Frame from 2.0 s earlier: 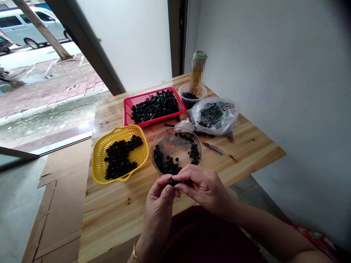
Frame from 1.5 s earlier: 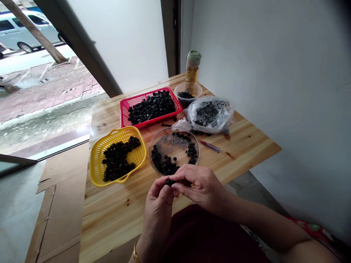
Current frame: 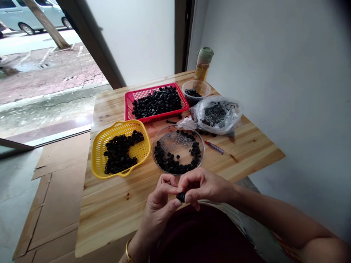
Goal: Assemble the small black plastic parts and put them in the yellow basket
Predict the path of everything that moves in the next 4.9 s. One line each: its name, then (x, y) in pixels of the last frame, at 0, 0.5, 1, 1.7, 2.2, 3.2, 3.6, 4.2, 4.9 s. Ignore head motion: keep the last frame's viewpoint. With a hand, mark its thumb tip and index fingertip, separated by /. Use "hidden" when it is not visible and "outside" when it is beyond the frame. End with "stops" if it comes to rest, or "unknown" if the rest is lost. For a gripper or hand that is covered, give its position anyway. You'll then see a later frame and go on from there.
black round plastic assembly: (181, 197) (189, 177) hidden hidden hidden hidden hidden hidden hidden
small black plastic disc: hidden hidden hidden (191, 140) (194, 152) (186, 154) (184, 158) (172, 163) (174, 165)
left hand: (179, 200)/(181, 194) (178, 188)/(175, 168) (167, 152)/(173, 151) (173, 151)/(175, 154) (189, 150)/(189, 149) (133, 145)/(136, 142) (139, 142)/(137, 143) (161, 163)/(161, 158) (163, 170)/(167, 163)
right hand: (183, 204)/(180, 197) (190, 174)/(188, 175) unknown

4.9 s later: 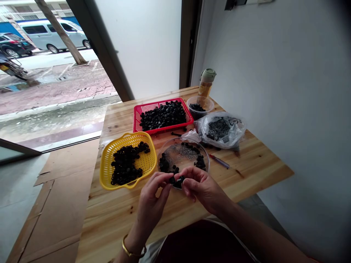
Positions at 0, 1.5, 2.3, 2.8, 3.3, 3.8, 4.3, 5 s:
small black plastic disc: (181, 179) (178, 187) (175, 190) (179, 199) (182, 202) (186, 200) hidden hidden
small black plastic ring: (171, 180) (175, 188) (174, 191) (179, 199) (182, 202) (186, 200) hidden hidden
left hand: (170, 184)/(174, 176) (174, 191)/(176, 183) (172, 195)/(172, 186) (177, 200)/(181, 193) (179, 203)/(185, 196) (184, 202)/(189, 194) (164, 209)/(167, 194) (177, 171)/(181, 170)
right hand: (183, 181)/(180, 178) (178, 191)/(179, 190) (179, 196)/(174, 190) (182, 204)/(183, 191) (187, 204)/(183, 205) (188, 203)/(183, 201) (181, 134)/(180, 134) (195, 165)/(194, 164)

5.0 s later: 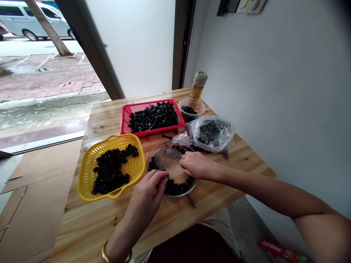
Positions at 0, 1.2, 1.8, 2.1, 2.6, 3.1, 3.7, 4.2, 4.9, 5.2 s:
small black plastic disc: hidden (192, 174) (181, 189) (177, 195) (179, 198) (178, 186) (165, 188) (170, 188) (176, 187) (176, 187)
small black plastic ring: hidden hidden hidden hidden hidden hidden (155, 185) (163, 186) (164, 189) (165, 189)
left hand: (166, 178)/(171, 177) (180, 178)/(182, 178) (177, 192)/(171, 184) (172, 195)/(169, 188) (165, 196)/(172, 194) (132, 158)/(133, 159) (153, 188)/(154, 184) (164, 191)/(166, 184) stops
right hand: (186, 169)/(184, 168) (193, 177)/(188, 171) (183, 193)/(179, 187) (180, 201)/(174, 197) (180, 201)/(180, 197) (177, 189)/(177, 185) (169, 192)/(168, 186) (172, 191)/(171, 184) (174, 193)/(177, 186) (175, 191)/(179, 187)

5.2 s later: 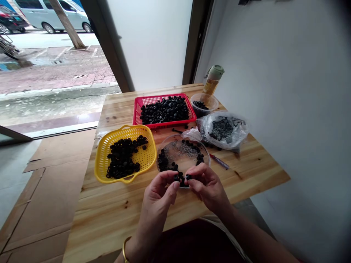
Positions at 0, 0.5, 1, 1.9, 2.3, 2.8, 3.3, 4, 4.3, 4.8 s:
small black plastic disc: (189, 177) (184, 181) (181, 185) (179, 187) (177, 189) (182, 196) (182, 197) hidden hidden hidden
small black plastic ring: (177, 178) (177, 182) (177, 186) (178, 187) (176, 190) (182, 196) (182, 197) hidden hidden hidden
left hand: (179, 181)/(177, 175) (176, 184)/(177, 178) (178, 188)/(177, 181) (178, 190)/(177, 185) (176, 193)/(175, 186) (180, 198)/(181, 193) (180, 199)/(184, 192) (163, 171)/(169, 165) (165, 167)/(172, 165) (174, 159)/(177, 161)
right hand: (188, 181)/(191, 177) (188, 186)/(184, 184) (185, 189)/(181, 186) (182, 193)/(178, 189) (181, 196)/(175, 193) (184, 204)/(180, 185) (184, 202)/(183, 196) (175, 117)/(172, 111) (179, 165)/(172, 166) (186, 162)/(182, 162)

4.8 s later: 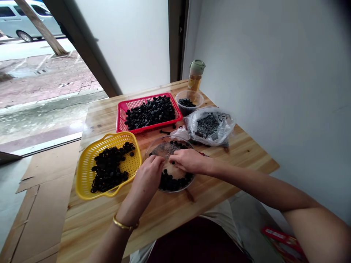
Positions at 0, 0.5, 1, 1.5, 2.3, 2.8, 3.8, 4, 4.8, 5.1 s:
small black plastic disc: (172, 161) (175, 156) (186, 161) (180, 172) (173, 182) (176, 175) (178, 180) (179, 181) (173, 182) (173, 183)
left hand: (162, 163)/(166, 165) (161, 163)/(163, 166) (172, 165)/(174, 166) (177, 174)/(171, 169) (168, 181)/(167, 182) (131, 156)/(129, 158) (161, 184)/(163, 177) (162, 186)/(163, 179) (160, 189)/(163, 181) (160, 189)/(162, 181)
right hand: (175, 164)/(172, 164) (176, 159)/(174, 157) (188, 163)/(184, 159) (181, 175)/(179, 170) (172, 184)/(169, 181) (175, 176)/(173, 172) (179, 183)/(176, 176) (179, 186)/(177, 177) (172, 186)/(171, 179) (171, 187)/(169, 181)

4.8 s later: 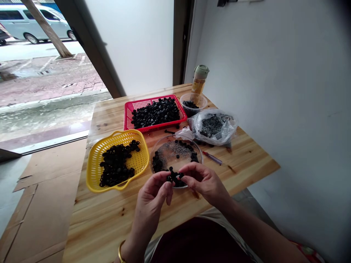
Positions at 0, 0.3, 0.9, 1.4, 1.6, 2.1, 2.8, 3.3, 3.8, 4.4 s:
small black plastic disc: (181, 175) (181, 177) (171, 180) (169, 183) (169, 184) (169, 188) (178, 201) (181, 193) (179, 136) (175, 178)
small black plastic ring: (169, 178) (169, 178) (167, 180) (167, 183) (167, 185) (168, 189) (178, 201) (181, 193) (179, 136) (175, 178)
left hand: (169, 181)/(171, 175) (169, 181)/(170, 175) (167, 183)/(168, 176) (167, 187)/(167, 181) (167, 189)/(167, 182) (168, 193)/(168, 186) (174, 205)/(179, 198) (169, 198)/(172, 183) (158, 185)/(166, 178) (171, 176)/(178, 174)
right hand: (181, 179)/(178, 173) (179, 179)/(177, 175) (173, 183)/(169, 181) (171, 187)/(167, 185) (170, 189)/(168, 185) (172, 191)/(167, 191) (180, 211)/(178, 200) (182, 198)/(180, 195) (179, 136)/(175, 137) (178, 173)/(175, 181)

